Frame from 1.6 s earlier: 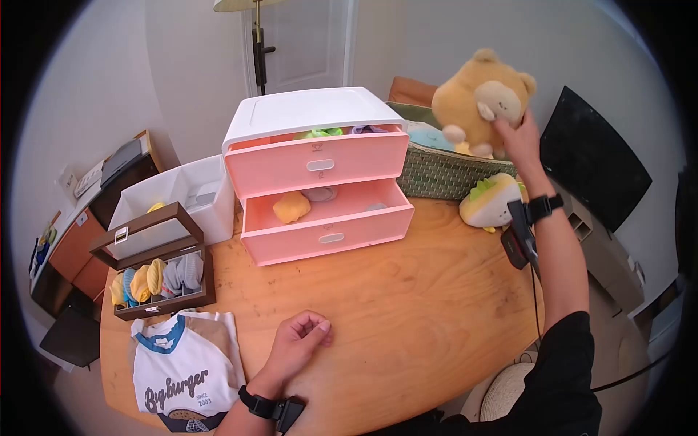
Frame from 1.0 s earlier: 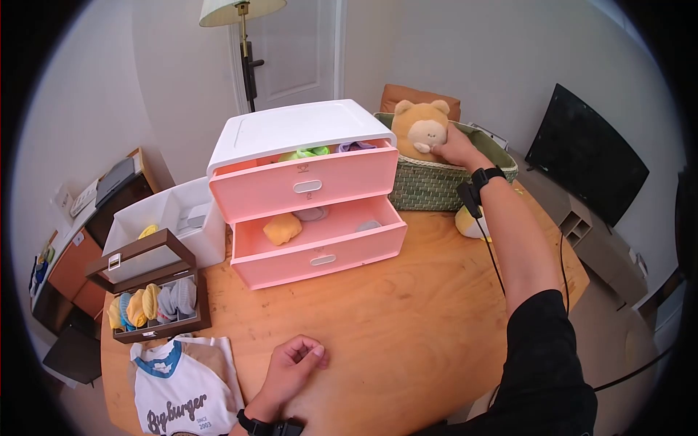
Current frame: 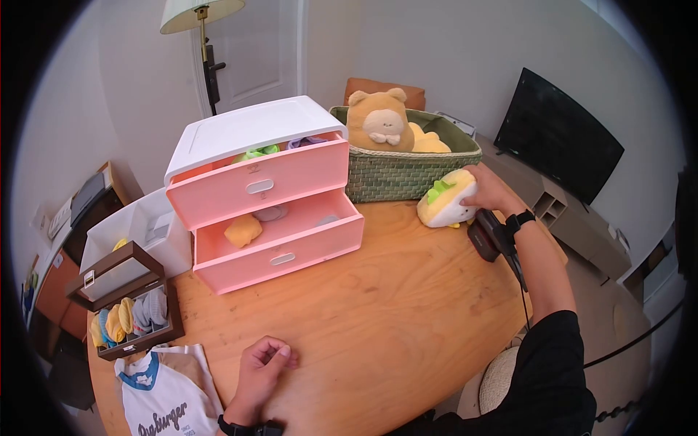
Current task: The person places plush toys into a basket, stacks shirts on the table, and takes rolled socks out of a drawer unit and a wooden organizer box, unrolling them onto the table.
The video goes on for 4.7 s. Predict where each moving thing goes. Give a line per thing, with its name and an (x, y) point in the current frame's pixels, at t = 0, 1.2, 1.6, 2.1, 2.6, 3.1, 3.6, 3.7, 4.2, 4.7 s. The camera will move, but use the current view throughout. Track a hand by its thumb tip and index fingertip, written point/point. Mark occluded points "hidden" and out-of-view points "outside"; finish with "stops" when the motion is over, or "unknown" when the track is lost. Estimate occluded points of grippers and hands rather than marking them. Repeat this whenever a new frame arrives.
sandwich plush: (448, 199) (442, 131) (449, 135) stops
right hand: (464, 204)/(464, 169) (461, 125)/(462, 96) (444, 121)/(450, 126) (523, 418)/(534, 405) outside unknown

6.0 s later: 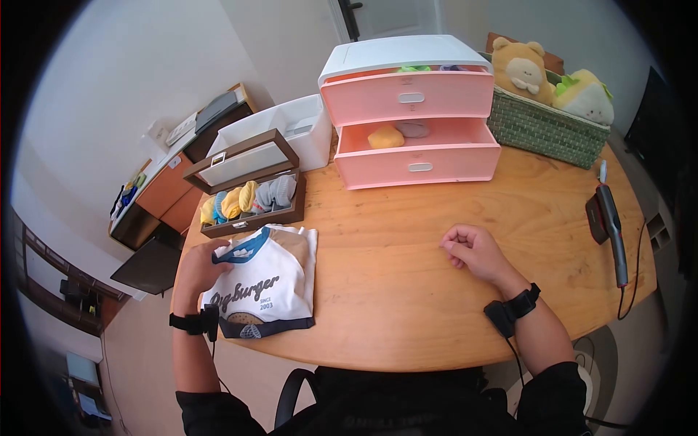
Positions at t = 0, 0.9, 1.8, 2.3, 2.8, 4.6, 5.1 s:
white Bigburger shirt: (260, 277) (265, 282) (608, 284) (555, 241) (522, 287) stops
navy shirt with teal print: (262, 327) (262, 327) (262, 327) (262, 327) (262, 285) (622, 294) (537, 240)
striped cartoon shirt: hidden hidden (266, 231) (266, 231) (266, 231) (266, 231) (258, 278)
left hand: (229, 268)/(222, 245) (242, 257)/(244, 241) (239, 258)/(229, 243) (224, 266)/(219, 255) (211, 259)/(210, 253) (220, 263)/(213, 253) (221, 268)/(216, 258)
right hand: (444, 243)/(443, 247) (358, 286)/(358, 205) (672, 186)/(662, 179) (572, 163)/(583, 155) (534, 217)/(538, 218) unknown

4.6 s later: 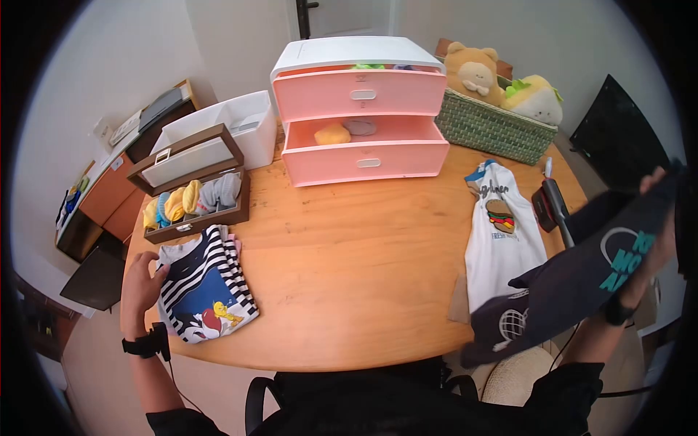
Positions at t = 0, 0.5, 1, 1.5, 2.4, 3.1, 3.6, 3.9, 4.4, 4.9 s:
navy shirt with teal print: (583, 267) (538, 285) stops
striped cartoon shirt: (205, 286) (206, 284) (204, 279) (277, 314) (538, 257) (488, 233) (481, 229) stops
light gray burger shirt: hidden hidden hidden (192, 273) (192, 273) (192, 273) (190, 276) (178, 260) (312, 315) (509, 249)
left hand: (167, 269)/(159, 259) (168, 276)/(162, 265) (154, 259)/(150, 256) (237, 376)/(235, 374) (173, 267)/(160, 251) (173, 261)/(163, 246) (160, 247)/(155, 245) (149, 232)/(145, 230) (257, 325)/(233, 321) (171, 258)/(163, 251)
right hand: (665, 196)/(666, 170) (518, 157)/(524, 136) (479, 222)/(483, 192) (342, 343)/(318, 232) (583, 146)/(566, 144) (488, 192)/(495, 161) (474, 225)/(479, 190) (433, 229)/(430, 181) (353, 355)/(325, 324) (554, 146)/(537, 142)

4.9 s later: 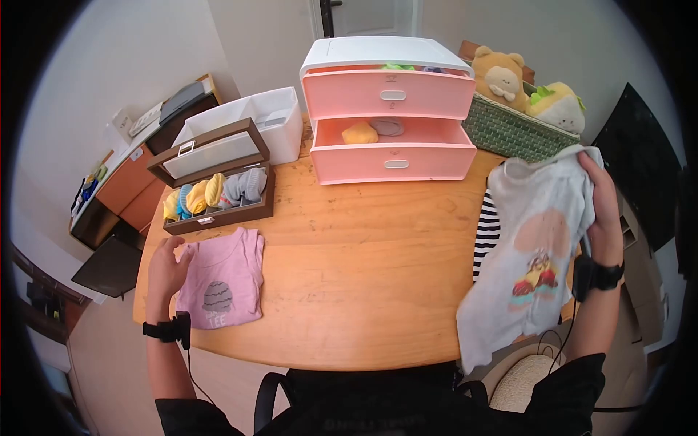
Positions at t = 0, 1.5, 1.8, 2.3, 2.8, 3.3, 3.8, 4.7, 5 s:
light gray burger shirt: (531, 256) (470, 254) stops
pink ice cream shirt: (221, 279) (222, 272) (300, 323) (540, 258) (519, 235) stops
pink drawer with dividers: (392, 95) (392, 95) (392, 95) (392, 95) (392, 95) (392, 95) (396, 93) (403, 104) (399, 107)
neon green grip socks: (398, 68) (398, 68) (398, 68) (398, 68) (398, 68) (398, 68) (398, 68) (398, 68) (411, 75)
left hand: (191, 250)/(183, 243) (177, 272)/(167, 275) (269, 367)/(205, 324) (297, 250)/(291, 233) (323, 220)/(320, 207) (345, 155)/(343, 136) (368, 93)/(368, 72) (377, 78)/(369, 73) (401, 72)/(402, 71)
right hand: (579, 156)/(563, 151) (423, 276)/(414, 211) (343, 370)/(317, 295) (591, 171)/(571, 170) (518, 146)/(518, 139) (484, 148)/(477, 149) (476, 154)/(469, 160) (473, 171)/(471, 164) (474, 169)/(472, 165)

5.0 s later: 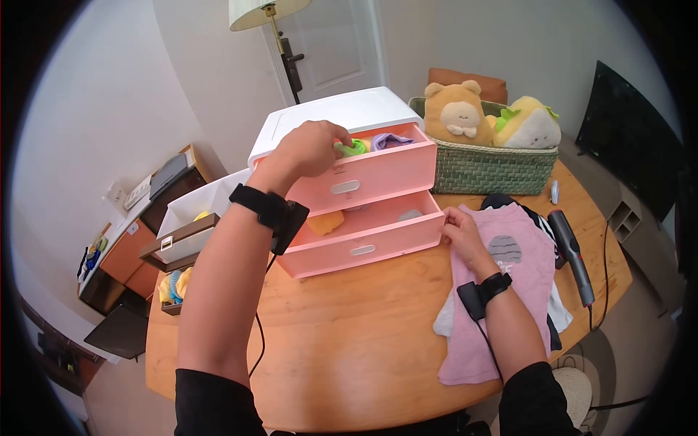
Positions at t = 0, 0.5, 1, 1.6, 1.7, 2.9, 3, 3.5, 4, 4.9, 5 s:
neon green grip socks: (351, 147) (305, 169) (355, 324) (352, 321) (346, 317) (345, 327) (345, 326) (320, 319) (344, 321) (332, 326) (330, 324)
left hand: (338, 149)/(341, 145) (274, 178)/(279, 169) (336, 316)/(337, 311) (353, 335)/(338, 326) (349, 330)/(333, 325) (339, 327)/(322, 299) (340, 331)/(334, 306) (307, 299)/(308, 284) (355, 344)/(349, 311) (303, 302)/(297, 290) (294, 300)/(283, 285)
right hand: (439, 227)/(436, 223) (459, 204)/(457, 198) (356, 332)/(347, 304) (359, 322)/(359, 306) (357, 325)/(356, 305) (357, 335)/(358, 305) (357, 333)/(359, 296) (359, 334)/(359, 320) (369, 317)/(361, 302) (363, 339)/(348, 322) (366, 332)/(354, 317)

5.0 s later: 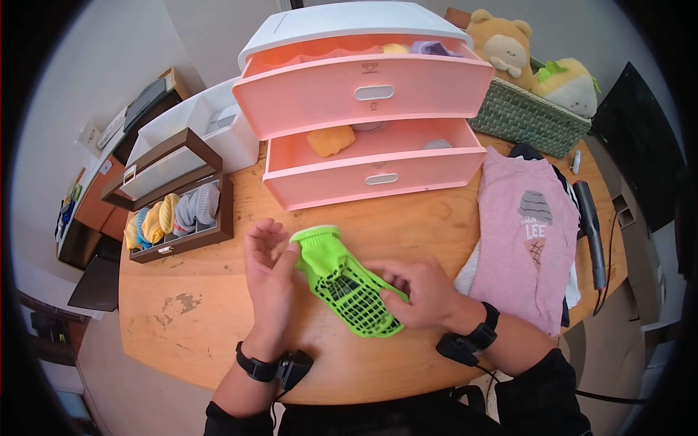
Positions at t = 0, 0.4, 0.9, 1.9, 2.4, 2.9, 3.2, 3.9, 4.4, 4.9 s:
plain pink drawer: (381, 178) (381, 178) (389, 191) stops
neon green grip socks: (347, 283) (361, 297) stops
yellow socks: (330, 140) (330, 140) (330, 140) (344, 158) (358, 246) (368, 273) (373, 274) (378, 260) (369, 273) (359, 274)
left hand: (290, 243)/(275, 221) (324, 191)/(327, 155) (349, 148)/(331, 155) (345, 167)/(324, 162) (343, 275)/(341, 225) (354, 290)/(347, 265) (363, 293)/(347, 282) (386, 304)/(372, 290) (371, 293)/(349, 238) (373, 291)/(340, 250)
right hand: (385, 289)/(370, 268) (381, 272)/(379, 271) (381, 275)/(380, 274) (381, 275)/(380, 274) (394, 273)/(383, 232) (381, 291)/(386, 252) (383, 283)/(391, 257) (385, 270)/(417, 268) (382, 288)/(412, 277) (394, 278)/(391, 266)

